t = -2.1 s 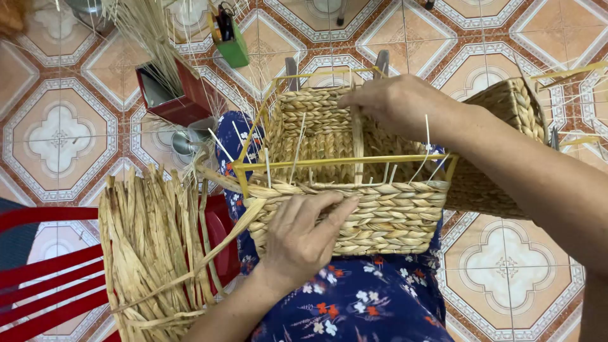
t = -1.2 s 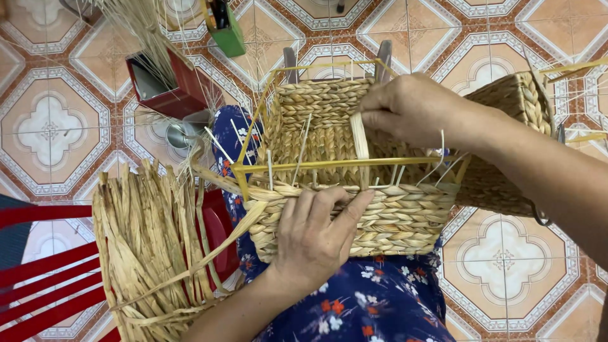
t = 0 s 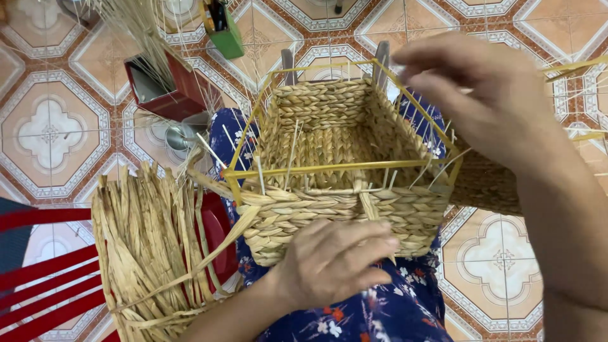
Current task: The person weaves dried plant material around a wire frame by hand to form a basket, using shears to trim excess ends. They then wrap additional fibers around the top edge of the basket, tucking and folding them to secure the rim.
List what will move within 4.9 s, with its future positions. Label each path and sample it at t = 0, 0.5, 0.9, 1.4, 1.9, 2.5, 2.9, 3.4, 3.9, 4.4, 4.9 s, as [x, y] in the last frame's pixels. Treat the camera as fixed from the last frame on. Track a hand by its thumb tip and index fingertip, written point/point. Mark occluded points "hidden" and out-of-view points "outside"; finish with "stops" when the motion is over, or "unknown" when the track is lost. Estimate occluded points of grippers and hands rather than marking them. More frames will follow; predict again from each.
woven basket with yellow wire frame: [337, 166] [345, 169] [348, 173] [343, 176] [345, 173] [344, 170] [342, 171] stops
short dried fiber strand: [369, 209] [373, 234] [448, 220] [362, 161] [362, 173] [349, 172] [334, 181] [355, 157] [361, 163] [370, 167] [363, 187]
left hand: [391, 280]/[390, 246] [350, 208]/[361, 184] [347, 213]/[367, 186] [348, 209]/[363, 180] [357, 202]/[371, 183] [357, 203]/[361, 181] [355, 207]/[351, 182] [361, 207]/[350, 202] [359, 225]/[368, 205] [363, 232]/[381, 208] [364, 222]/[362, 194]
right hand: [416, 80]/[406, 54] [380, 222]/[372, 213] [465, 220]/[467, 214] [374, 107]/[365, 93] [403, 231]/[381, 208] [444, 203]/[431, 185] [365, 151]/[336, 134] [357, 161]/[364, 159] [369, 150]/[364, 142] [369, 166]/[369, 162] [373, 193]/[376, 192]

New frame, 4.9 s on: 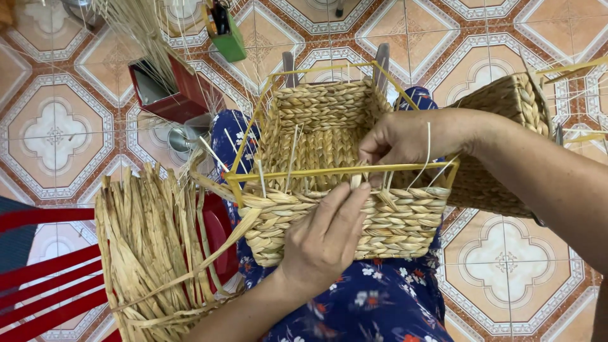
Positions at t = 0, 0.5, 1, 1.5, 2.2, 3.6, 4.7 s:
short dried fiber strand: [361, 180] [370, 175] [380, 193] [404, 223] [365, 152] [363, 138] [377, 163]
left hand: [362, 212]/[359, 185] [356, 186]/[351, 182] [358, 192]/[355, 186] [356, 197]/[361, 181] [352, 204]/[370, 181] [370, 188]/[357, 188] [376, 214]/[384, 191]
right hand: [371, 185]/[374, 185] [388, 166]/[371, 159] [389, 217]/[385, 192] [445, 263]/[448, 257] [361, 117]/[369, 111] [378, 117]/[388, 112] [374, 161]/[369, 163]

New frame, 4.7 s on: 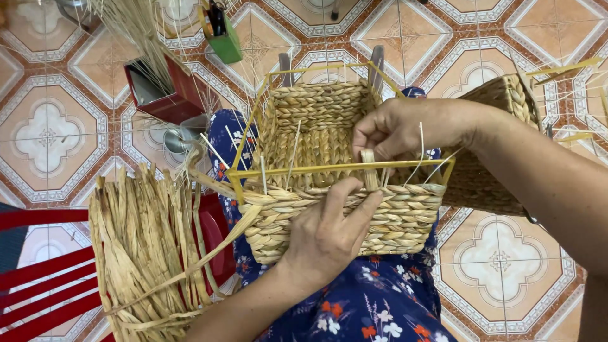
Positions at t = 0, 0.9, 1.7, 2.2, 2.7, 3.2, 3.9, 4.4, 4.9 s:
woven basket with yellow wire frame: [337, 166] [334, 165] [339, 165] [338, 170] [341, 167] [342, 167] [331, 176] [314, 179] [314, 168]
short dried fiber strand: [369, 166] [377, 191] [395, 221] [373, 175] [392, 187] [401, 189] [412, 186] [394, 186] [394, 186]
long dried fiber strand: [190, 172] [190, 172] [190, 172] [190, 172] [190, 172] [190, 172] [190, 172] [185, 181] [170, 189]
left hand: [369, 216]/[376, 193] [369, 195]/[373, 182] [365, 197]/[372, 186] [376, 216]/[378, 173] [381, 185]/[399, 173] [385, 186]/[397, 169] [350, 202]/[360, 171] [230, 183]/[235, 176] [229, 229]/[202, 220]
right hand: [366, 164]/[360, 166] [472, 153]/[470, 144] [419, 251]/[421, 251] [442, 197]/[441, 184] [406, 212]/[406, 195] [406, 188]/[417, 186] [415, 199]/[427, 204] [281, 210]/[279, 193] [254, 191]/[249, 179]

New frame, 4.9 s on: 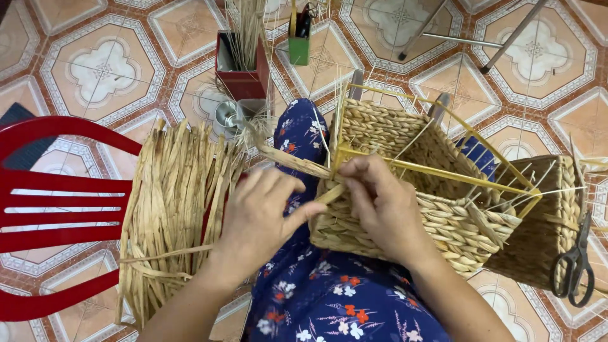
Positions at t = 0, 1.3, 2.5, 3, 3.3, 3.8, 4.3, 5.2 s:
woven basket with yellow wire frame: [420, 182] [422, 180] [403, 160] [388, 165] [399, 162] [402, 160] [387, 160] [398, 159]
long dried fiber strand: [237, 239] [400, 215] [358, 206] [419, 78] [373, 110] [347, 117] [338, 148] [330, 162]
long dried fiber strand: [264, 150] [407, 191] [363, 148] [346, 202] [341, 208] [377, 210] [362, 213] [354, 118]
left hand: [321, 208]/[297, 190] [295, 108]/[284, 92] [405, 171]/[402, 159] [488, 175]/[493, 157] [498, 205]/[520, 195] [454, 175]/[466, 159] [454, 215]/[475, 157] [474, 166]/[473, 158]
right hand: [348, 182]/[349, 169] [587, 217]/outside [498, 186]/[507, 170] [509, 182]/[510, 176] [502, 180]/[502, 172] [487, 181]/[496, 175] [501, 170]/[506, 169] [495, 179]/[504, 172]

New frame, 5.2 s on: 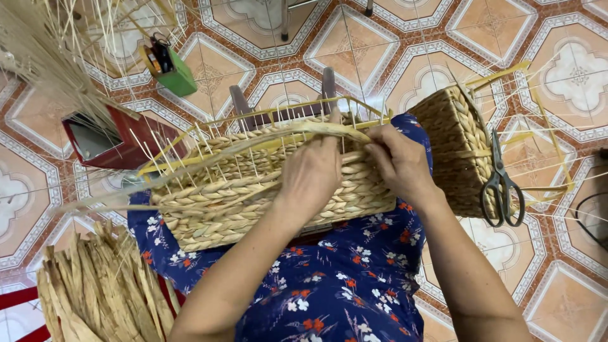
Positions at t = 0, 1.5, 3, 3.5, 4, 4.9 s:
long dried fiber strand: [223, 205] [204, 205] [223, 244] [217, 246] [202, 213] [216, 182]
long dried fiber strand: [219, 155] [174, 177] [264, 200] [201, 188] [206, 206] [239, 237]
left hand: [341, 147]/[338, 139] [314, 171]/[307, 154] [323, 202]/[312, 198] [287, 193]/[264, 154] [300, 172]/[295, 160] [304, 167]/[299, 150]
right hand: [368, 146]/[370, 137] [347, 159]/[346, 146] [352, 145]/[356, 142] [351, 140]/[356, 135] [334, 167]/[329, 142] [340, 154]/[327, 147]

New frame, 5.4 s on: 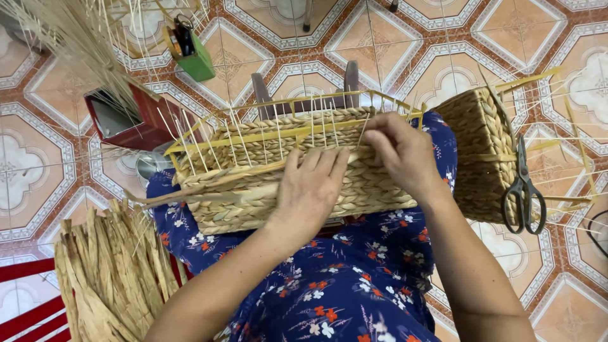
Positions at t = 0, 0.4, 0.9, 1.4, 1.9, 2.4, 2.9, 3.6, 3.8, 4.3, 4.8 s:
long dried fiber strand: [242, 174] [241, 175] [236, 193] [236, 210] [243, 202] [238, 137] [200, 170] [239, 178] [230, 185] [228, 174] [233, 204]
long dried fiber strand: [257, 194] [246, 130] [248, 67] [235, 171] [242, 185] [236, 175] [251, 228] [274, 205] [264, 183] [272, 79] [219, 150]
left hand: [329, 180]/[344, 146] [339, 163]/[330, 151] [351, 158]/[350, 151] [308, 168]/[298, 153] [309, 180]/[322, 153] [330, 169]/[321, 157] [347, 184]/[343, 168] [305, 201]/[312, 158] [282, 183]/[300, 154] [312, 142]/[305, 109] [304, 169]/[317, 152]
right hand: [366, 142]/[366, 134] [341, 153]/[343, 144] [357, 140]/[356, 136] [343, 149]/[342, 145] [355, 140]/[359, 132] [331, 152]/[335, 144] [340, 142]/[334, 135] [339, 142]/[346, 130] [321, 166]/[317, 140] [330, 149]/[333, 138] [325, 146]/[322, 140]

